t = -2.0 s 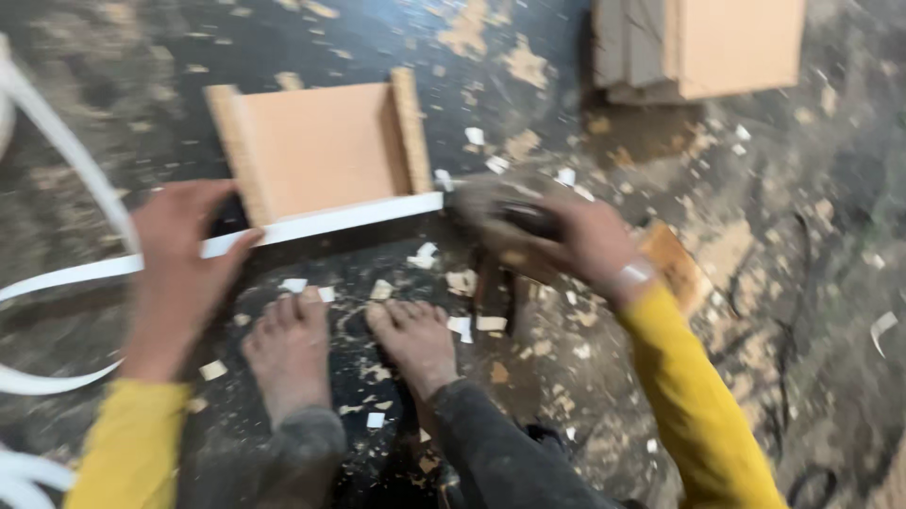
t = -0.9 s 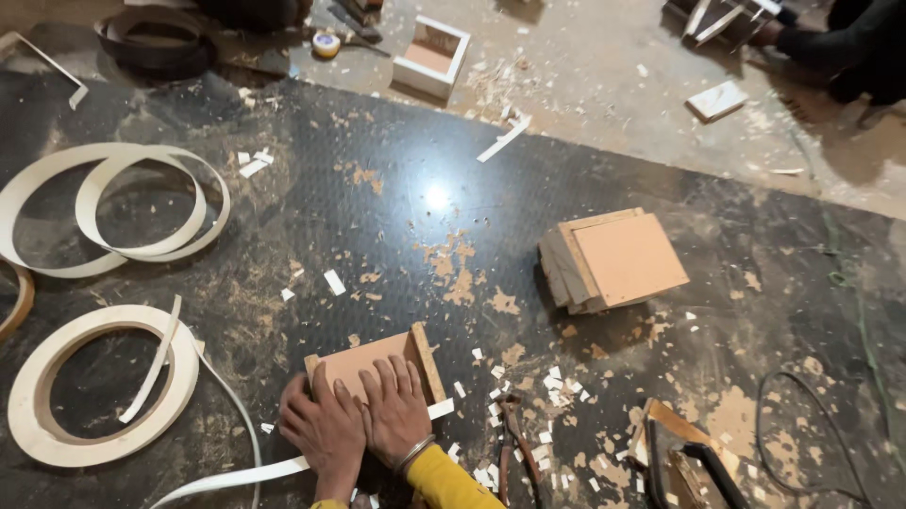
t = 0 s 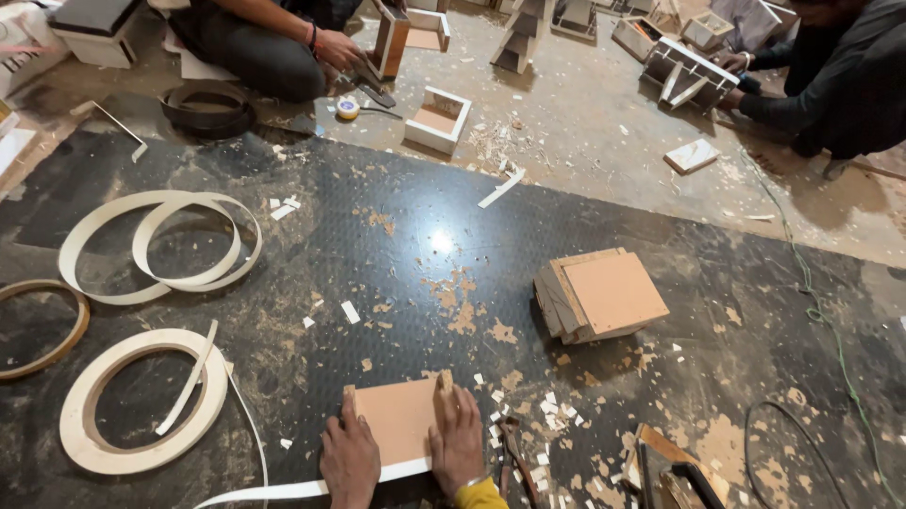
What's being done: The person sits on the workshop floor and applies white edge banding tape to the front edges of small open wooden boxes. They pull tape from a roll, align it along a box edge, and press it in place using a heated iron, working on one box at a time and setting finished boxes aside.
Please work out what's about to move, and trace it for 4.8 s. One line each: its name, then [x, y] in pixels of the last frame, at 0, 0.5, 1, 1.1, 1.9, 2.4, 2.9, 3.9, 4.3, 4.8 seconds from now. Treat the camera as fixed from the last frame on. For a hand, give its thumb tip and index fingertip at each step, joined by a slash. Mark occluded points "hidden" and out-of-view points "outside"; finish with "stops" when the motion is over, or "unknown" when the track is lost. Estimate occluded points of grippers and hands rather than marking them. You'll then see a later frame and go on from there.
white edge banding tape strip: [283, 491] [265, 449] [265, 449] [265, 449] [265, 449] [265, 449] [243, 463] outside [198, 474] [198, 474]
left hand: [365, 422]/[346, 389] [363, 418]/[352, 378] [368, 407]/[344, 386] [365, 404]/[345, 385] [365, 410]/[342, 388] [365, 414]/[345, 391] [345, 478]/[338, 457] [333, 474]/[327, 475] [373, 415]/[342, 404] [362, 416]/[343, 420]
right hand: [436, 425]/[445, 390] [369, 412]/[380, 378] [374, 423]/[387, 388] [373, 427]/[386, 392] [438, 412]/[457, 390] [436, 412]/[453, 389] [428, 447]/[431, 418] [367, 500]/[354, 479] [386, 448]/[393, 411] [430, 454]/[441, 413]

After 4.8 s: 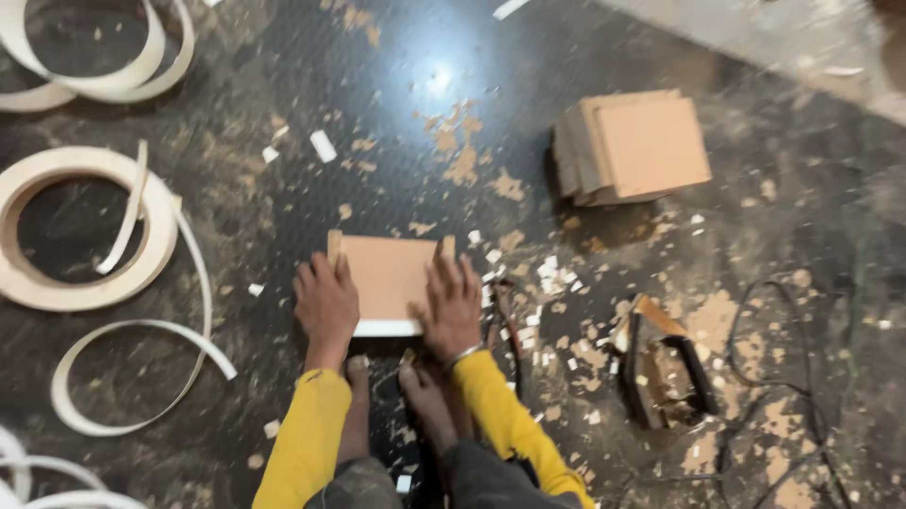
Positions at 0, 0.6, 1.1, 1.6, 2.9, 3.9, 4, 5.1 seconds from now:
small open wooden box: [389, 283] [384, 262] [388, 265] [391, 267] [402, 242] [391, 249] stops
white edge banding tape strip: [120, 325] [120, 325] [120, 325] [120, 325] [142, 311] [288, 293] [299, 311] [300, 315]
left hand: [345, 259]/[325, 262] [343, 289]/[311, 267] [344, 281]/[320, 252] [342, 280]/[321, 248] [203, 366]/[231, 334] [426, 322]/[423, 309] [424, 320]/[424, 303] [401, 329]/[397, 310]
right hand: [417, 302]/[431, 264] [494, 276]/[490, 252] [468, 290]/[468, 290] [464, 303]/[470, 302] [426, 317]/[419, 296] [450, 320]/[449, 304] [459, 311]/[457, 297] [440, 328]/[437, 313]

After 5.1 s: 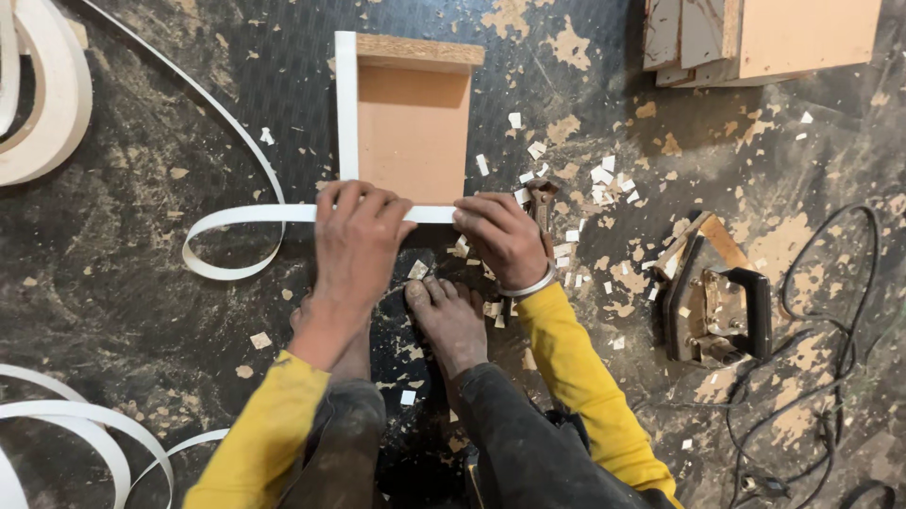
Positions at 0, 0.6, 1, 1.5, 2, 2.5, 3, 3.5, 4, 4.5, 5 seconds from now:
electric iron with black handle: [716, 304] [716, 304] [716, 304] [716, 304] [715, 309] [575, 267] [543, 247] [531, 235] [482, 226] [451, 217] [430, 211]
white edge banding tape strip: [276, 213] [277, 207] [274, 208] [276, 209] [275, 209] [280, 215] [296, 233] [302, 243] [285, 252] [260, 254] [249, 242]
left hand: [413, 228]/[409, 204] [404, 228]/[404, 208] [396, 231]/[413, 208] [406, 230]/[413, 215] [409, 230]/[416, 222] [425, 224]/[431, 216] [448, 231]/[446, 206] [446, 224]/[439, 206] [402, 232]/[394, 213] [375, 241]/[374, 224] [365, 233]/[360, 218]
right hand: [460, 229]/[458, 212] [456, 232]/[456, 218] [457, 236]/[457, 222] [469, 242]/[469, 221] [435, 308]/[428, 285] [593, 278]/[612, 249] [531, 240]/[557, 210] [512, 226]/[543, 200] [463, 221]/[500, 203] [429, 219]/[467, 196] [405, 216]/[445, 197]

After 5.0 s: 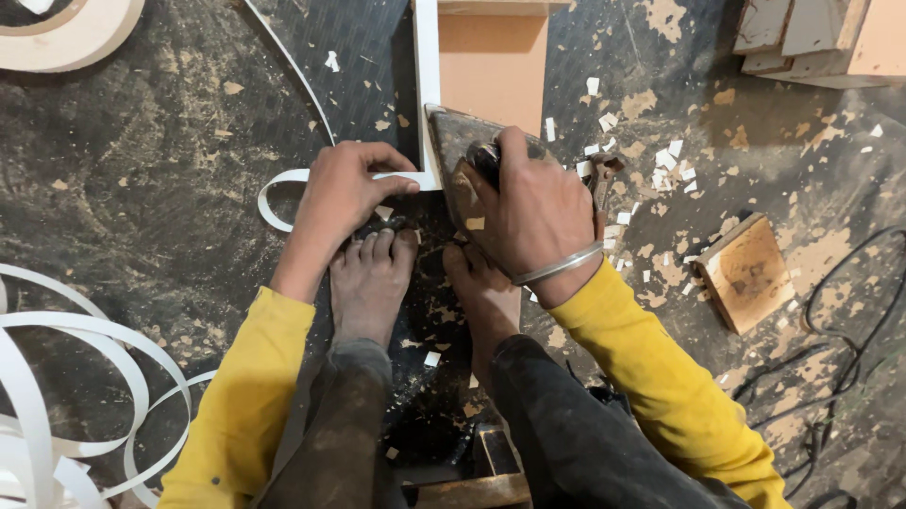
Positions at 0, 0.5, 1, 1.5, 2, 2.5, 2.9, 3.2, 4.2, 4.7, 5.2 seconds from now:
electric iron with black handle: [478, 173] [457, 165] [466, 168] [459, 163] [478, 171] [491, 170] [486, 174] [485, 173] [474, 181] [478, 188] [487, 189]
white edge banding tape strip: [290, 177] [286, 182] [333, 133] [299, 217] [303, 224] [343, 217] [388, 185] [383, 181] [382, 180] [391, 178] [398, 178]
left hand: [412, 185]/[407, 168] [403, 185]/[398, 169] [418, 177]/[409, 166] [405, 178]/[401, 174] [398, 182]/[397, 178] [441, 182]/[434, 182] [416, 187]/[403, 181] [410, 186]/[404, 175] [412, 185]/[413, 179] [420, 180]/[420, 173] [422, 180]/[419, 170]
right hand: [467, 172]/[512, 158] [442, 162]/[485, 148] [454, 161]/[497, 148] [444, 158]/[491, 146] [470, 163]/[509, 155] [481, 167]/[526, 159] [480, 169]/[521, 162] [479, 171]/[521, 163] [462, 183]/[500, 166] [463, 182]/[503, 169] [473, 182]/[513, 169]

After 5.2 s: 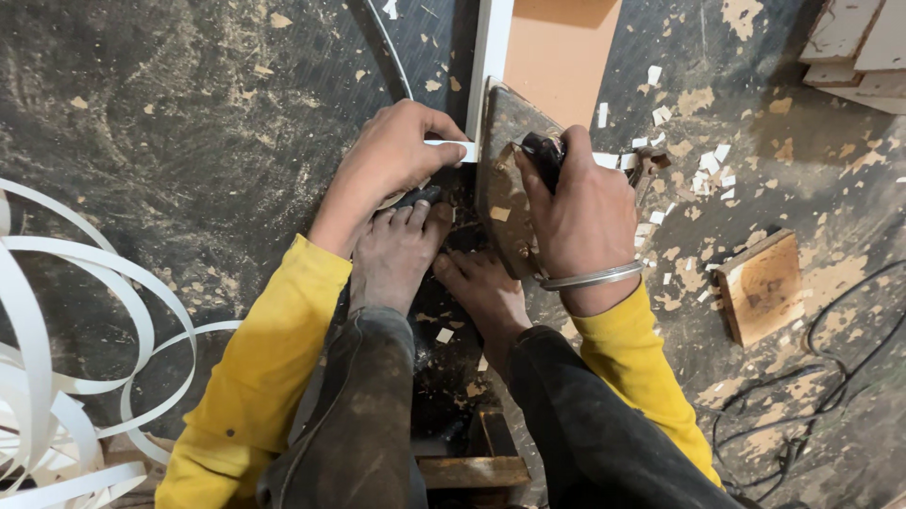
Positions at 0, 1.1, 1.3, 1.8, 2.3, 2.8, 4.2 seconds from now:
small open wooden box: [549, 59] [549, 59] [549, 59] [549, 59] [549, 59] [549, 59] [530, 37]
electric iron with black handle: [527, 170] [521, 169] [520, 169] [518, 168] [524, 173] [595, 201] [780, 299]
white edge banding tape strip: [436, 146] [431, 91] [438, 159] [416, 197] [389, 209] [304, 166] [304, 166]
left hand: [459, 151]/[455, 140] [463, 152]/[466, 154] [465, 147]/[460, 146] [459, 145]/[456, 141] [392, 112]/[387, 113] [413, 77]/outside [481, 51]/outside
right hand: [519, 159]/[563, 152] [514, 156]/[563, 153] [514, 159]/[562, 154] [514, 160]/[560, 154] [517, 161]/[563, 158] [610, 185]/[642, 182] [517, 101]/[551, 58]

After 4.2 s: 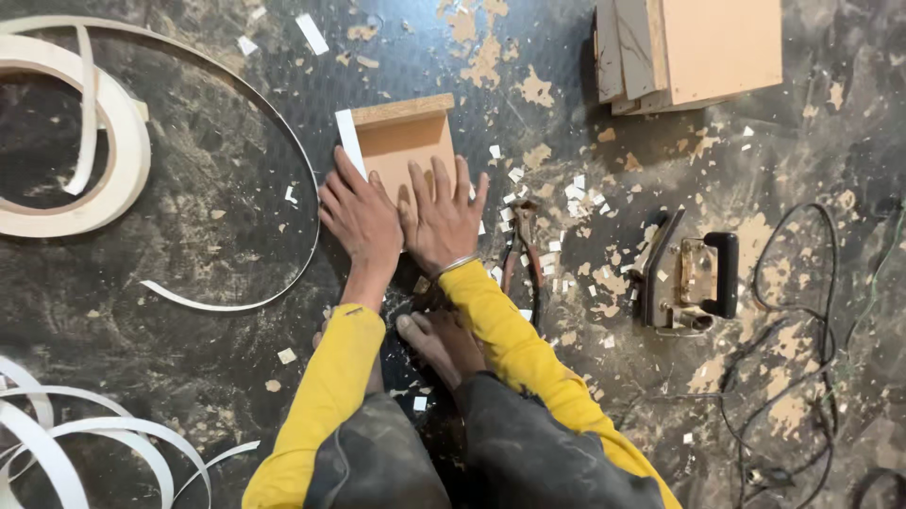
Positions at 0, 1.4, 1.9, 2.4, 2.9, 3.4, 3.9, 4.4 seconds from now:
small open wooden box: [402, 158] [402, 164] [407, 173] [425, 181] [423, 184] [427, 187] [428, 178] [422, 154]
left hand: [375, 177]/[334, 149] [369, 172]/[333, 147] [381, 166]/[331, 142] [382, 171]/[360, 149] [383, 171]/[362, 152] [386, 169]/[360, 148] [344, 173]/[357, 169] [423, 279]/[418, 269]
right hand: [410, 203]/[421, 166] [402, 190]/[410, 172] [466, 163]/[474, 153] [493, 212]/[483, 219] [486, 250]/[485, 255] [485, 250]/[485, 254] [536, 238]/[542, 245] [535, 178]/[518, 163]

